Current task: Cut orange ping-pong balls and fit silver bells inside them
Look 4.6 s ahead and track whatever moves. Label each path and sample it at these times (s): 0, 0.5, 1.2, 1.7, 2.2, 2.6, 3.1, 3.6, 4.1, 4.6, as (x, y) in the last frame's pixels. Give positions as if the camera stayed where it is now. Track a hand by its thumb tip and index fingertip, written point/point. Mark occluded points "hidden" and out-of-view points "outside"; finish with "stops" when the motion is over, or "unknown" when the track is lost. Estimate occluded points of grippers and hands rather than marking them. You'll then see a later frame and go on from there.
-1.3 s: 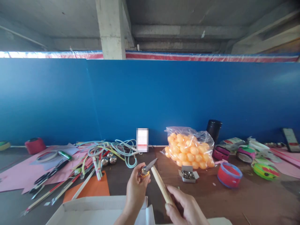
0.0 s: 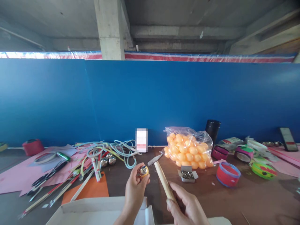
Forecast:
small wooden-handled hammer: (163, 179) (161, 181) (160, 182) (160, 182) (163, 180) (165, 181) (165, 185) (165, 188) (165, 189) (163, 190)
right hand: (169, 198)/(163, 187) (168, 200)/(162, 187) (168, 204)/(160, 189) (168, 202)/(161, 188) (168, 198)/(162, 189) (167, 194)/(163, 189) (169, 194)/(166, 199) (167, 193)/(165, 200) (168, 194)/(166, 203) (166, 202)/(163, 208)

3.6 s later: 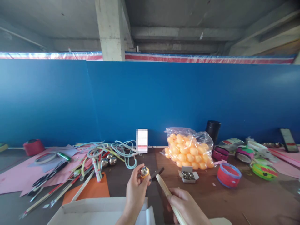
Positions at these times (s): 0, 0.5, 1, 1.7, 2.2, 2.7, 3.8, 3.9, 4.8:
small wooden-handled hammer: (165, 188) (165, 190) (163, 191) (162, 193) (161, 195) stops
right hand: (167, 194)/(166, 201) (168, 195)/(167, 204) (167, 203)/(164, 209) (166, 207)/(162, 202) (168, 201)/(163, 198) (187, 176)/(183, 172) (189, 176)/(187, 176) stops

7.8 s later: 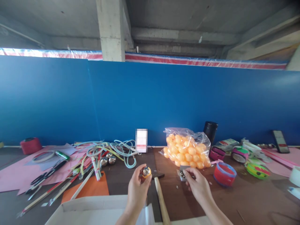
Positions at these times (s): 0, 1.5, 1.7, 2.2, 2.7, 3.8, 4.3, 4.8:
orange ping-pong ball with silver studs: (147, 173) (148, 173) (149, 174) (151, 175) (158, 179) (163, 184) stops
small silver thumbtack: (183, 170) (179, 171) (176, 174) (170, 179) (168, 184) hidden hidden hidden
left hand: (151, 174)/(146, 166) (152, 175)/(147, 167) (153, 176)/(148, 168) (155, 177)/(150, 168) (162, 183)/(157, 172) (167, 189)/(162, 176) stops
right hand: (184, 171)/(184, 173) (179, 173)/(178, 174) (177, 175)/(176, 175) (172, 178)/(170, 179) (168, 183)/(166, 184) (166, 185)/(161, 185) (167, 185)/(162, 184) (169, 183)/(170, 187)

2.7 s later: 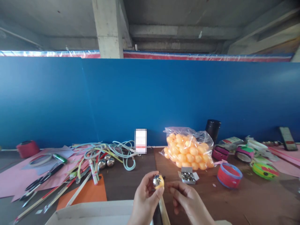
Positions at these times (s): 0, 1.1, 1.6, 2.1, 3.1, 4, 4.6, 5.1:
orange ping-pong ball with silver studs: (158, 182) (163, 187) (164, 187) (163, 187) (164, 189) (165, 190) stops
left hand: (162, 186)/(157, 174) (167, 193)/(163, 178) (168, 194)/(164, 179) (168, 193)/(163, 178) (166, 198)/(166, 181) stops
right hand: (169, 186)/(166, 187) (167, 188)/(162, 188) (168, 189)/(163, 187) (170, 186)/(171, 190) (171, 187)/(173, 193) (173, 190)/(177, 195) stops

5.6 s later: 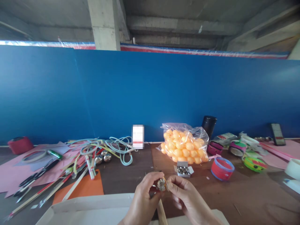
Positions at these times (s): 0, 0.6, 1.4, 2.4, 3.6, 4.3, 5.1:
small wooden-handled hammer: (160, 206) (160, 206) (160, 206) (160, 206) (157, 190) (159, 175) (158, 178)
orange ping-pong ball with silver studs: (162, 184) (162, 185) (162, 185) (162, 187) (143, 171) (139, 170) (140, 169)
left hand: (160, 191)/(164, 176) (161, 192)/(165, 177) (162, 191)/(164, 177) (160, 193)/(166, 178) (146, 174)/(143, 165) (142, 171)/(139, 164) (142, 172)/(139, 164)
right hand: (169, 182)/(171, 189) (169, 182)/(173, 191) (169, 182)/(172, 190) (167, 181)/(170, 188) (164, 209)/(160, 197) (163, 194)/(160, 172) (163, 198)/(157, 176)

